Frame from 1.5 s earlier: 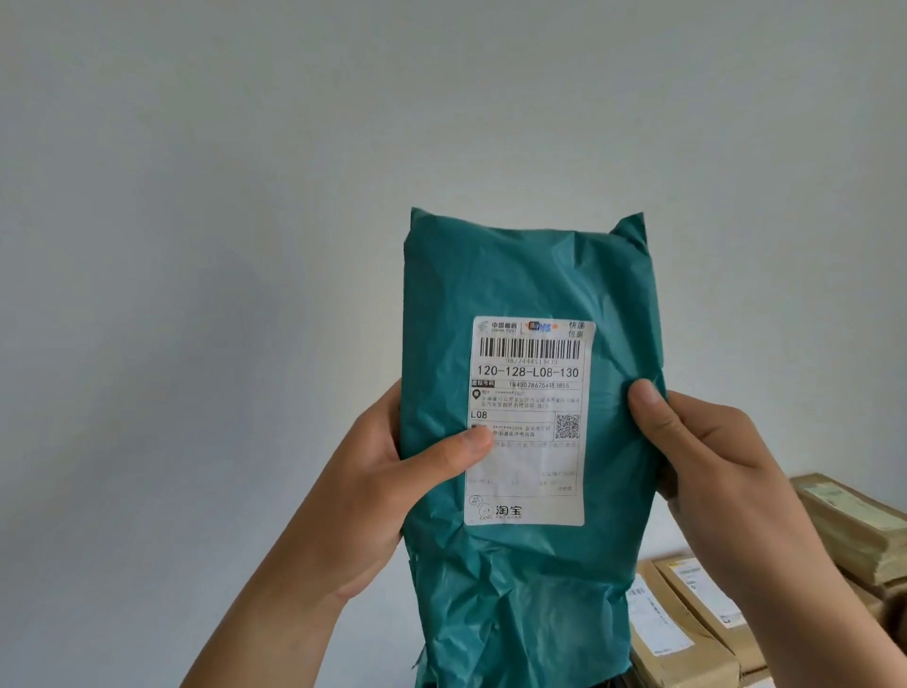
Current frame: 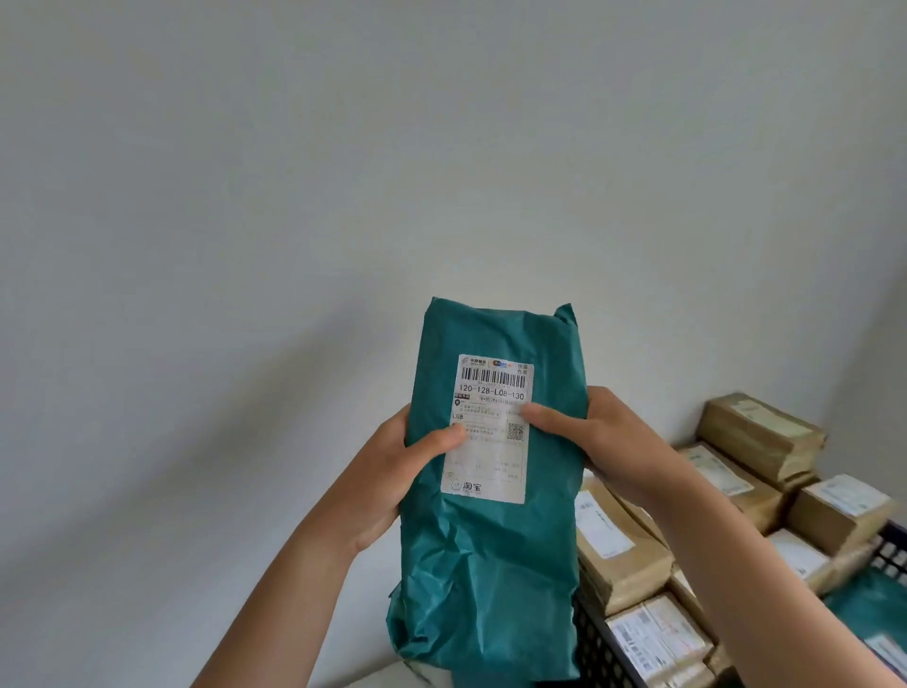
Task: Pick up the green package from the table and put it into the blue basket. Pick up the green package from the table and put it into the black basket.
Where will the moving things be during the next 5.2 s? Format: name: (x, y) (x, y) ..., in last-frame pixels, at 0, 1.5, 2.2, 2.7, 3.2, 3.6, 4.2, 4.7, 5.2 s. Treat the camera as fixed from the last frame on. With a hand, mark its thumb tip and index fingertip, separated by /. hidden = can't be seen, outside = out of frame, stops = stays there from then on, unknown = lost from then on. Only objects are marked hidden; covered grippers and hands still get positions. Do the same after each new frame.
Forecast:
green plastic mailer package: (493, 485) outside (883, 681) (900, 671) (899, 646) stops
green plastic mailer package: hidden hidden hidden hidden hidden (524, 683) (524, 683) (524, 683) outside
left hand: (466, 429)/(469, 406) outside outside outside outside outside (665, 529)/(659, 511) (475, 601)/(474, 595) outside
right hand: (523, 408)/(510, 403) outside outside/(898, 597) outside outside outside (791, 514)/(753, 499) (537, 602)/(528, 588) outside

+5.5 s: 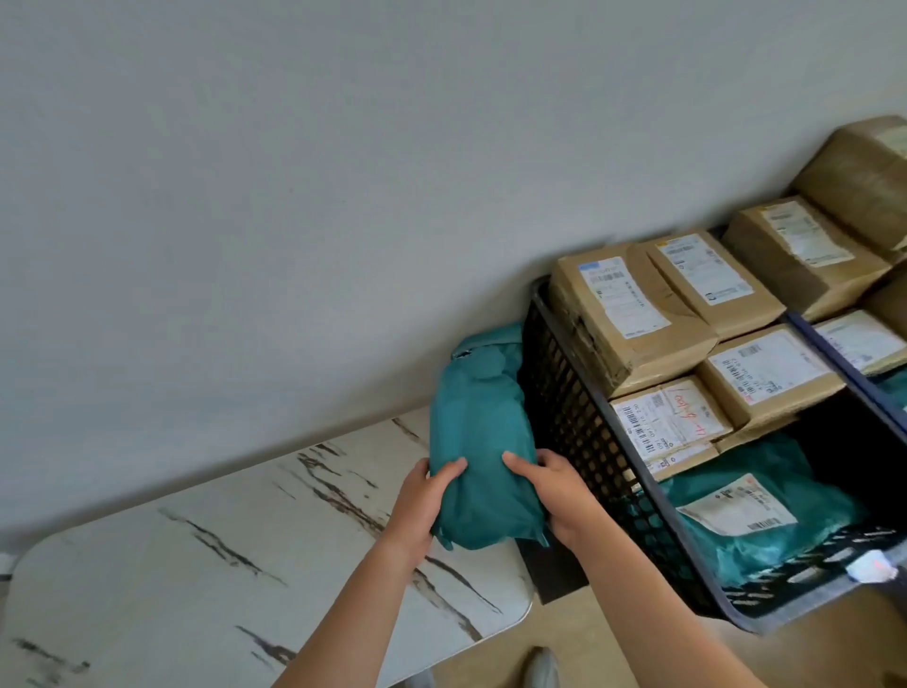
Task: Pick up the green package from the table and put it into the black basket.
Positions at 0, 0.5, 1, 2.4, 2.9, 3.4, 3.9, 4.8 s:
green plastic mailer package: (483, 440) (586, 118) outside hidden outside hidden hidden outside
left hand: (466, 459)/(460, 458) (529, 211)/(528, 181) outside unknown
right hand: (501, 456)/(509, 458) (711, 186)/(671, 168) unknown

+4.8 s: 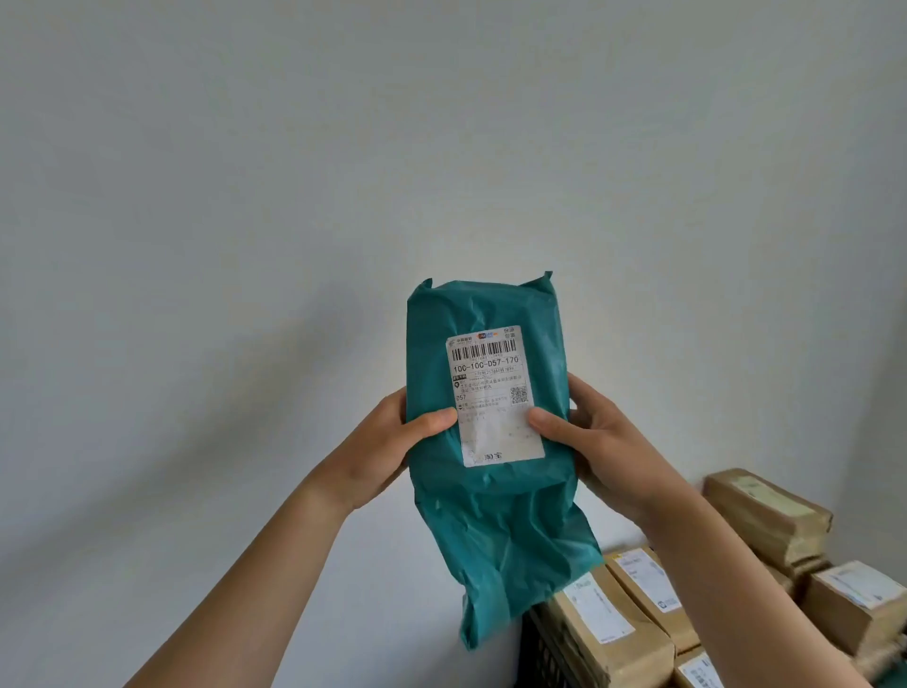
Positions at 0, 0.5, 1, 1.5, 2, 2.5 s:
green plastic mailer package: (495, 451) (653, 517) outside outside outside outside
left hand: (459, 409)/(471, 386) (572, 615)/(589, 588) outside/(768, 657) outside outside outside
right hand: (534, 412)/(522, 371) (687, 521)/(695, 495) outside outside outside outside

